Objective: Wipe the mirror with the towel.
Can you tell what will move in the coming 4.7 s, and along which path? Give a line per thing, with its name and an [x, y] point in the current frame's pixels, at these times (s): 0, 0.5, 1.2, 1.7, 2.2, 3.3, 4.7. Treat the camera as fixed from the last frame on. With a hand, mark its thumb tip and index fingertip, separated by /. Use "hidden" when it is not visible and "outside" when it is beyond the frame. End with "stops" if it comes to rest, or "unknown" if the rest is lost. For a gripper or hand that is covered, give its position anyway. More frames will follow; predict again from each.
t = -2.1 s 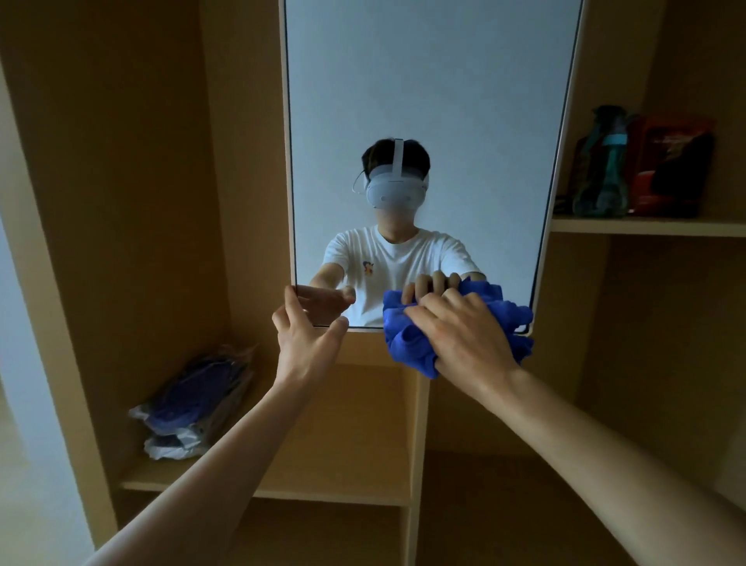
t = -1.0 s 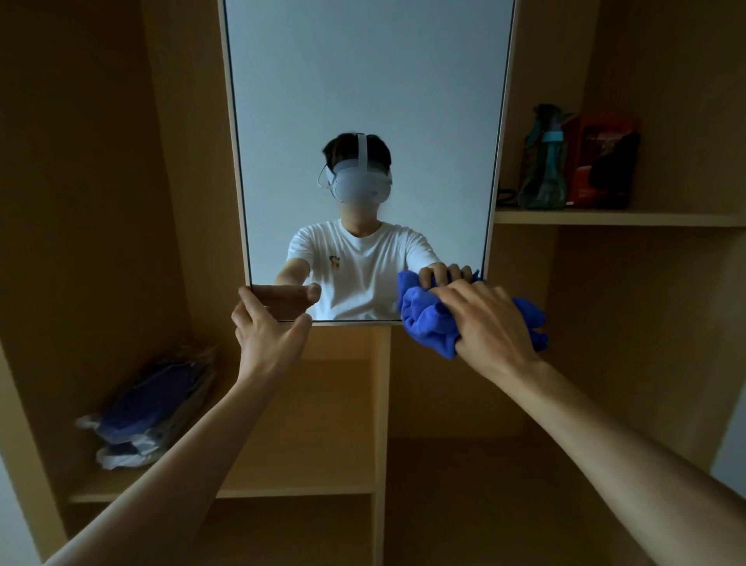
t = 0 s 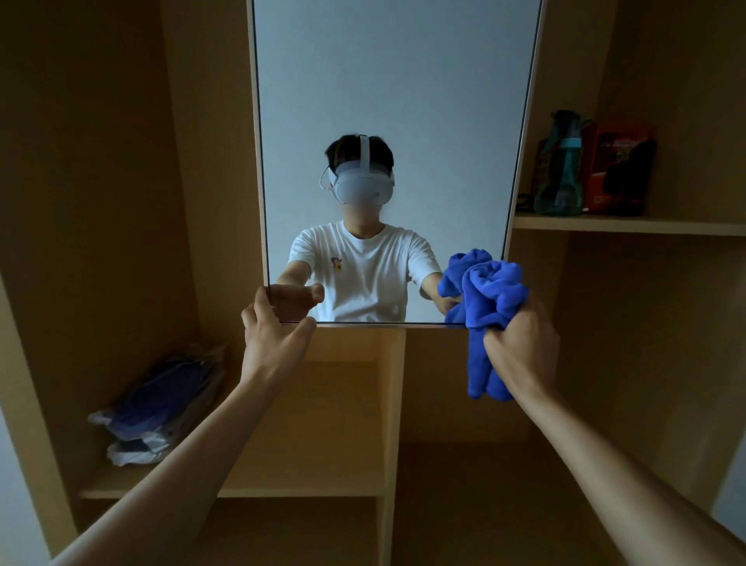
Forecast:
blue towel: [492, 313] [413, 315] [298, 337] [422, 326] [375, 224] outside outside
left hand: [309, 317]/[262, 283] [279, 310]/[271, 285] [241, 283]/[278, 292] [291, 306]/[280, 284] [322, 236]/[308, 176] outside outside
right hand: [486, 313]/[488, 306] [407, 313]/[414, 300] [295, 327]/[297, 309] [409, 324]/[415, 312] [376, 229]/[376, 208] outside outside

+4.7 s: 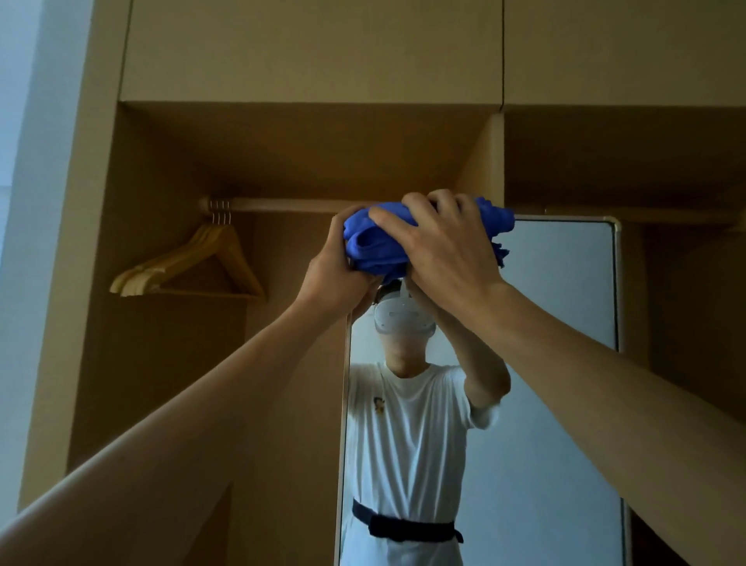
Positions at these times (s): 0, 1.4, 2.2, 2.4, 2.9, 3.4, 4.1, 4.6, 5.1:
blue towel: [414, 236] [413, 444] outside outside outside outside outside outside outside
left hand: [378, 270]/[364, 214] [366, 481]/[350, 414] outside/[344, 537] outside/[329, 562] outside outside outside outside outside/[363, 560]
right hand: [406, 249]/[381, 203] [406, 466]/[378, 412] outside/[373, 541] outside outside outside outside outside outside

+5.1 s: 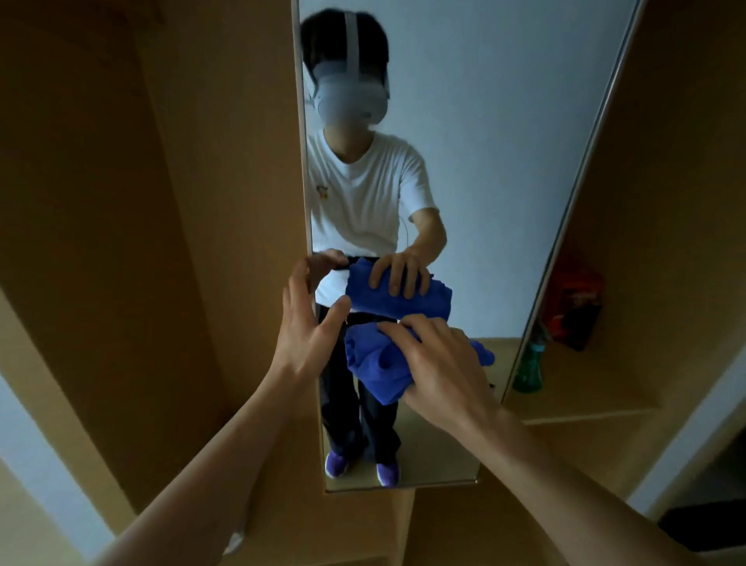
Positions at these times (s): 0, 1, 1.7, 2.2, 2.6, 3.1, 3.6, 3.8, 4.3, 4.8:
blue towel: [399, 359] outside outside outside outside [516, 74] [478, 235] [470, 280] [447, 382] [434, 446]
left hand: [346, 300]/[337, 264] outside outside outside outside [470, 117]/[466, 48] [458, 264]/[441, 216] [452, 311]/[435, 263] [431, 416]/[418, 366] [420, 475]/[406, 431]
right hand: [412, 374]/[387, 329] outside outside outside outside [497, 104]/[503, 30] [477, 251]/[470, 204] [470, 293]/[460, 253] [448, 394]/[439, 361] [437, 455]/[426, 425]

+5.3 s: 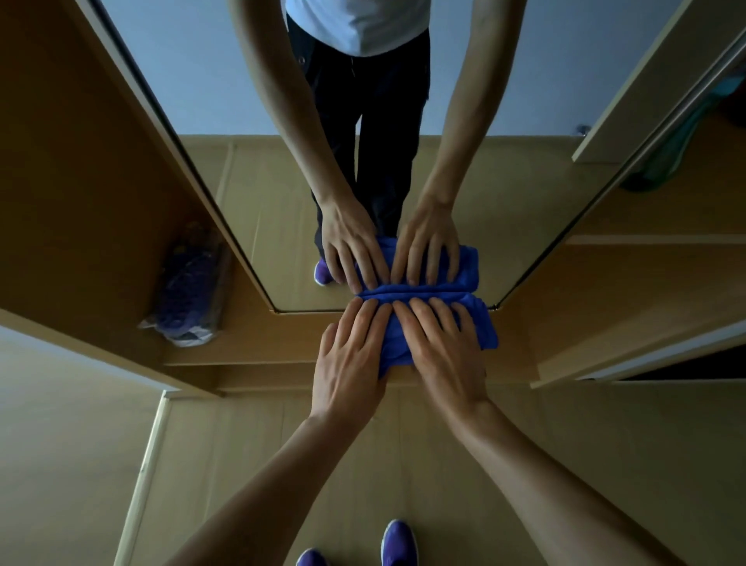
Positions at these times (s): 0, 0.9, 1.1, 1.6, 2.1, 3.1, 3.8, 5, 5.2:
blue towel: [417, 328] [532, 264] outside hidden hidden hidden hidden outside outside
left hand: [385, 359]/[379, 306] [469, 307]/[482, 223] [596, 206]/[669, 9] unknown
right hand: [416, 335]/[407, 302] [527, 295]/[512, 223] [721, 171]/[741, 12] unknown

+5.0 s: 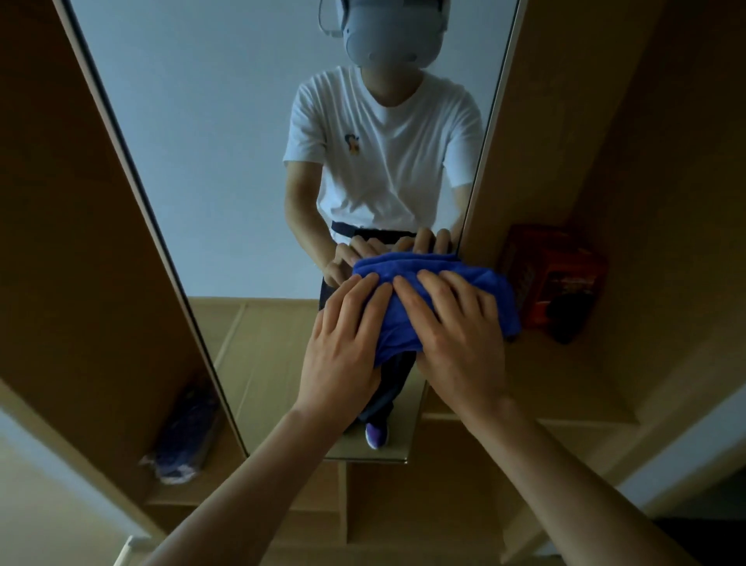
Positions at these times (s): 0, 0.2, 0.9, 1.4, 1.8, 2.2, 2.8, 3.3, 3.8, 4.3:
blue towel: [422, 303] [412, 350] [394, 448] [390, 483] [387, 496] [388, 470] [412, 322] [350, 65] outside outside
left hand: [387, 339]/[379, 286] [376, 389]/[375, 332] [359, 479]/[365, 436] [356, 508]/[364, 468] [362, 513]/[372, 473] [379, 494]/[371, 432] [394, 341]/[378, 260] [332, 121]/outside unknown
right hand: [417, 313]/[410, 276] [410, 359]/[401, 326] [394, 456]/[385, 429] [388, 495]/[382, 466] [390, 510]/[375, 474] [400, 488]/[388, 441] [412, 337]/[420, 286] [394, 133]/[380, 10] outside outside

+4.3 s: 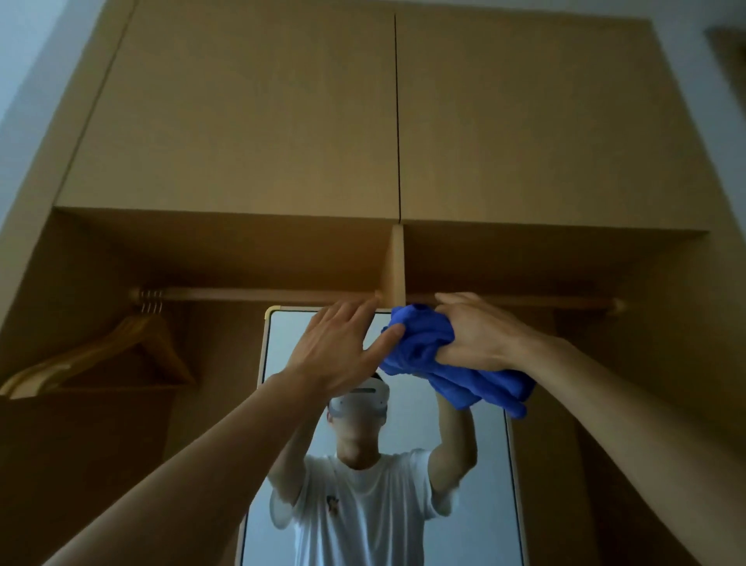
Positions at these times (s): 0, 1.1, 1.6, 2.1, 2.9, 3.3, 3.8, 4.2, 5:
blue towel: [445, 357] [463, 354] [465, 351] [505, 280] [436, 288] [382, 291] [475, 303] [343, 301] [373, 303]
left hand: [399, 327]/[384, 301] [419, 309]/[383, 299] [409, 305]/[383, 297] [344, 312]/[334, 294] [317, 314]/[315, 286] [314, 315]/[312, 287] [309, 316]/[305, 282] [291, 321]/[278, 286] [271, 383]/[275, 343]
right hand: [427, 355]/[427, 337] [440, 346]/[442, 334] [443, 336]/[448, 325] [491, 270]/[494, 252] [417, 284]/[424, 276] [367, 283]/[375, 272] [452, 288]/[463, 281] [325, 287]/[334, 278] [358, 288]/[366, 280]

